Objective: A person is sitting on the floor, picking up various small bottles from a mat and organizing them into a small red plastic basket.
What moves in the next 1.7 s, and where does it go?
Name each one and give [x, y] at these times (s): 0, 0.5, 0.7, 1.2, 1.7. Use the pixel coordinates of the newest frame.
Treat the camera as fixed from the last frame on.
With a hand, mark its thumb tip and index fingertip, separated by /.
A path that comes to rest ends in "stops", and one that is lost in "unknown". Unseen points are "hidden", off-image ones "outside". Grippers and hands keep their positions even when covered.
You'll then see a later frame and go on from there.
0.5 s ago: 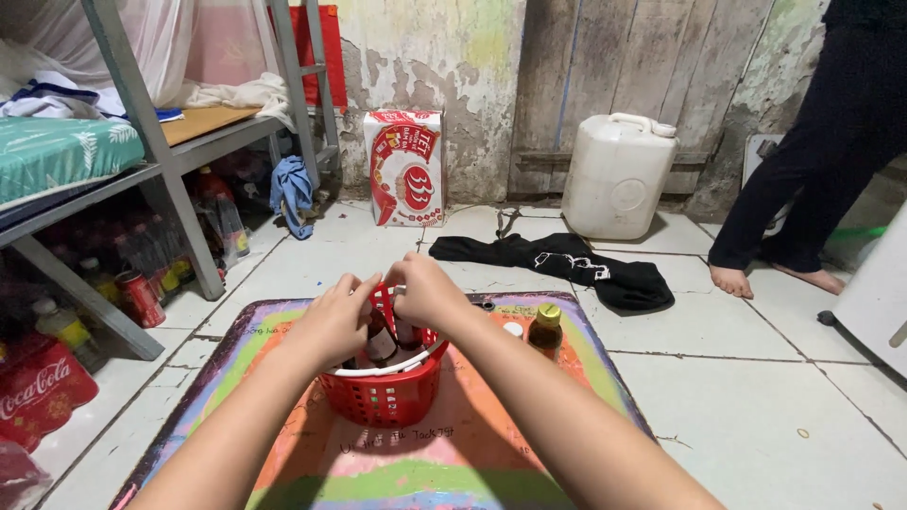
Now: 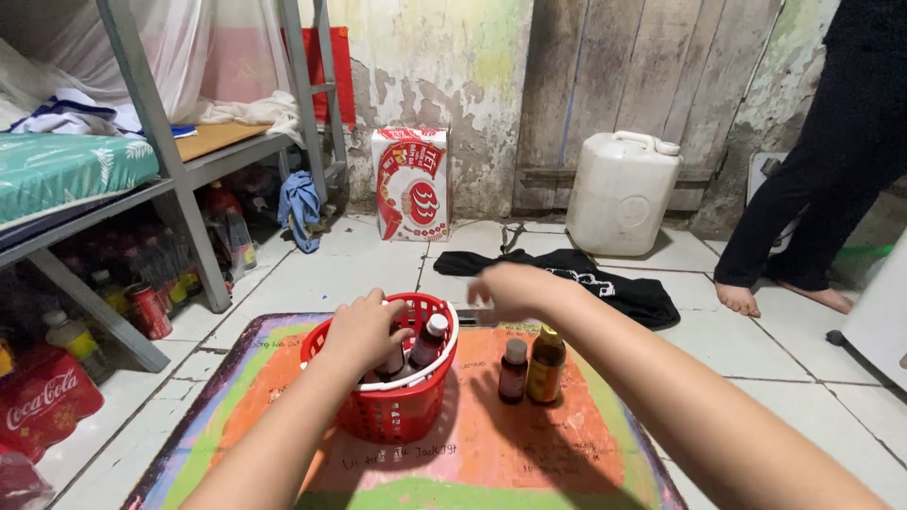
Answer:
small dark bottle with white cap: [513, 371] [453, 279] [429, 334] [418, 332] [411, 331]
left hand: [407, 331]/[401, 313] [414, 347]/[409, 307] [411, 338]/[402, 320] [418, 343]/[413, 313] [405, 330]/[399, 292]
right hand: [481, 317]/[472, 305] [468, 265]/[465, 250] [440, 299]/[436, 291] [424, 327]/[420, 322] [543, 367]/[528, 346]

